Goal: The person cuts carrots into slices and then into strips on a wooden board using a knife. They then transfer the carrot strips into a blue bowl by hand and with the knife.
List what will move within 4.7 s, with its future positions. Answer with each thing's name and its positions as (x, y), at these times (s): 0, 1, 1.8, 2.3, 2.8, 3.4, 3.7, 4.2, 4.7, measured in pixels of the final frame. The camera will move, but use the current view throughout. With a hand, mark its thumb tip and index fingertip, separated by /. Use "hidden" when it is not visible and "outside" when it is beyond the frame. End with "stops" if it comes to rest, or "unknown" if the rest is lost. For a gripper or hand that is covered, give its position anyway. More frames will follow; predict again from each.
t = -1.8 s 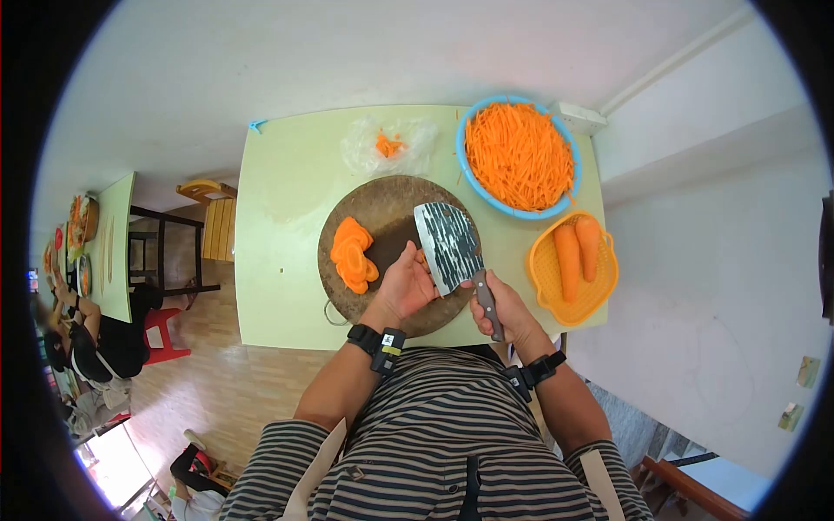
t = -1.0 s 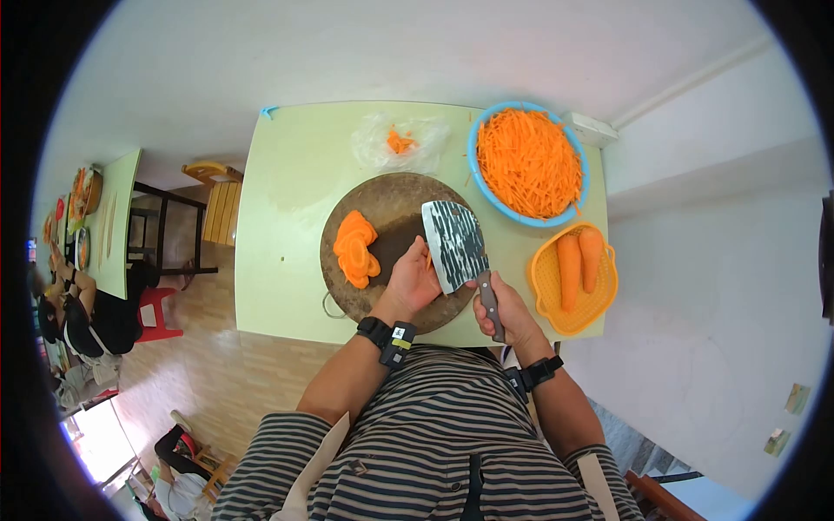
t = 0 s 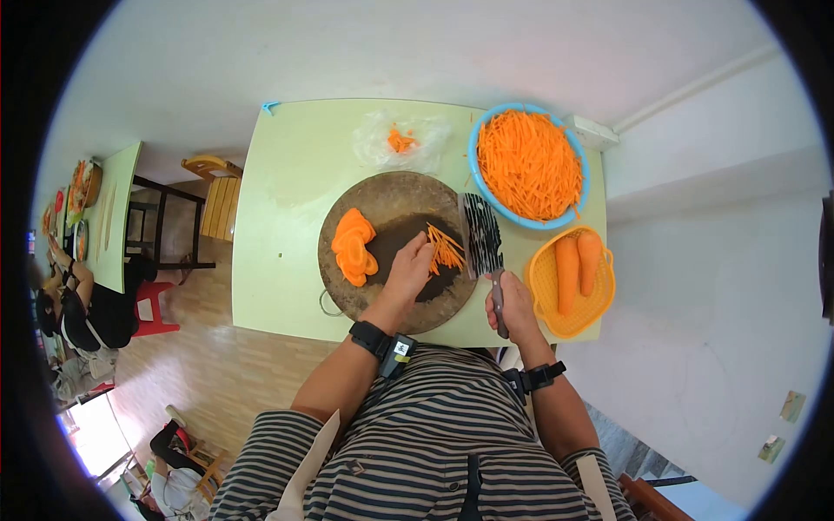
steel cleaver: (483, 246) (483, 253) (445, 270) (441, 288) (447, 272) (448, 281) (456, 277) stops
oval carrot slice: (365, 255) (408, 258) (361, 261) (366, 254) (397, 283) (410, 276) (416, 278) (420, 276) (421, 270)
left hand: (429, 241)/(423, 233) (429, 267)/(426, 264) (360, 268)/(343, 256) (352, 258)/(350, 256) (385, 273)/(388, 267) (400, 268)/(394, 254) (406, 268)/(399, 255) (412, 265)/(407, 257) (430, 284)/(421, 269)
right hand: (507, 270)/(486, 278) (507, 281)/(487, 288) (474, 293)/(462, 303) (474, 307)/(464, 319) (473, 298)/(466, 308) (473, 304)/(468, 313) (478, 300)/(472, 306) (477, 307)/(471, 309) (475, 310)/(470, 312)

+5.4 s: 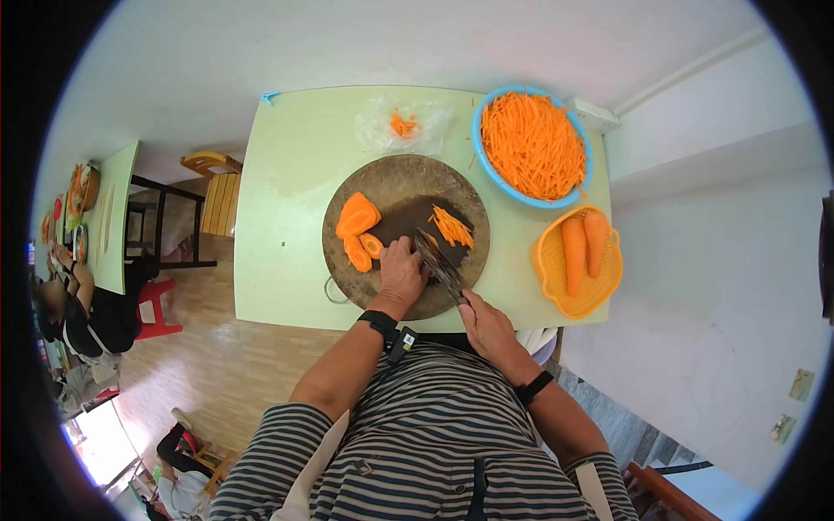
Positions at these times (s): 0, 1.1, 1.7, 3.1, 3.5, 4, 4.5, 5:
steel cleaver: (443, 270) (440, 269) (431, 253) (429, 250) (432, 257) (434, 259) stops
right hand: (463, 307)/(466, 292) (458, 308)/(463, 293) (449, 287)/(456, 276) (450, 286)/(454, 275) (451, 292)/(455, 280) (453, 293)/(457, 282) stops

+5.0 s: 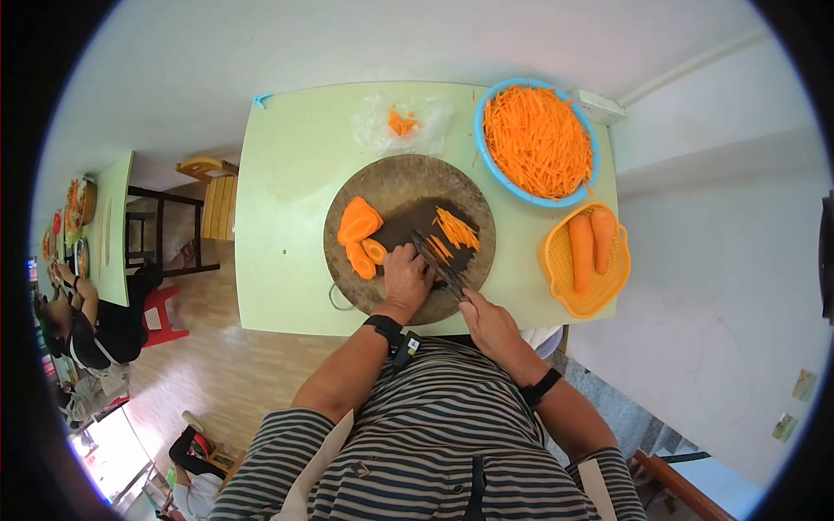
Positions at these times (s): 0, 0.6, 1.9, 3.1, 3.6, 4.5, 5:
steel cleaver: (442, 267) (443, 262) (438, 265) (440, 267) (440, 264) (441, 264) (439, 247)
right hand: (463, 304)/(465, 291) (466, 296)/(467, 286) (460, 301)/(464, 289) (463, 301)/(465, 290) (464, 296)/(466, 287) (465, 301)/(466, 290) (460, 282)/(461, 274)

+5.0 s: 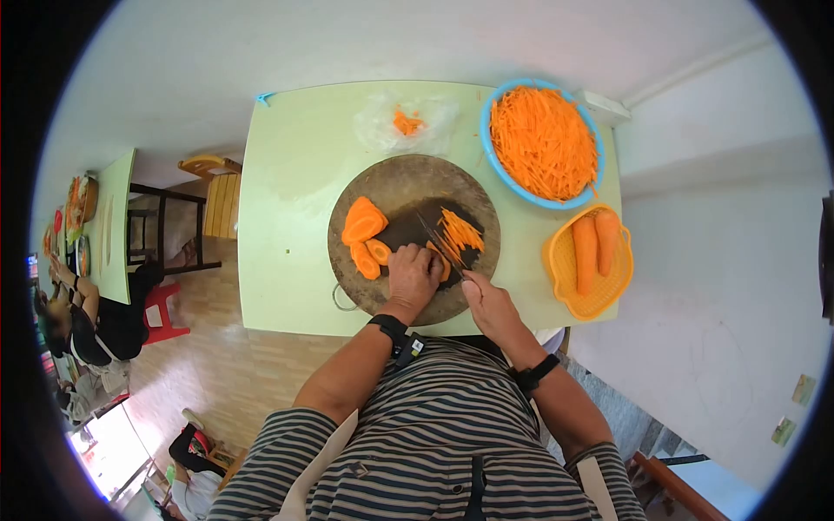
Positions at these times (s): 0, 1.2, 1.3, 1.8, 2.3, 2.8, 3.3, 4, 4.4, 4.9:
steel cleaver: (444, 249) (448, 270) (449, 271) (444, 267) (441, 258) (447, 274) (448, 273) (444, 271) (440, 248) (442, 268)
right hand: (465, 284)/(466, 275) (472, 305)/(474, 295) (473, 308)/(475, 298) (466, 305)/(469, 294) (457, 284)/(458, 274) (471, 310)/(472, 300) (468, 310)/(471, 299) (468, 308)/(470, 298) (463, 286)/(463, 276) (463, 304)/(465, 294)

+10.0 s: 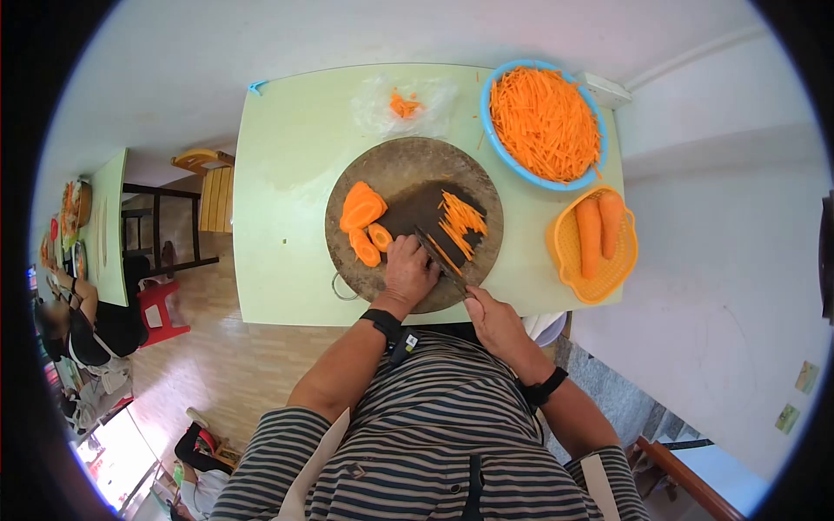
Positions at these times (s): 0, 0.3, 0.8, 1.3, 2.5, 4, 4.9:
steel cleaver: (444, 263) (440, 245) (443, 261) (448, 259) (466, 230) (467, 253) (468, 256)
right hand: (469, 300)/(470, 288) (463, 285)/(464, 274) (468, 299)/(468, 288) (472, 295)/(471, 285) (490, 260)/(485, 261) (492, 283)/(488, 280) (494, 287)/(487, 285)

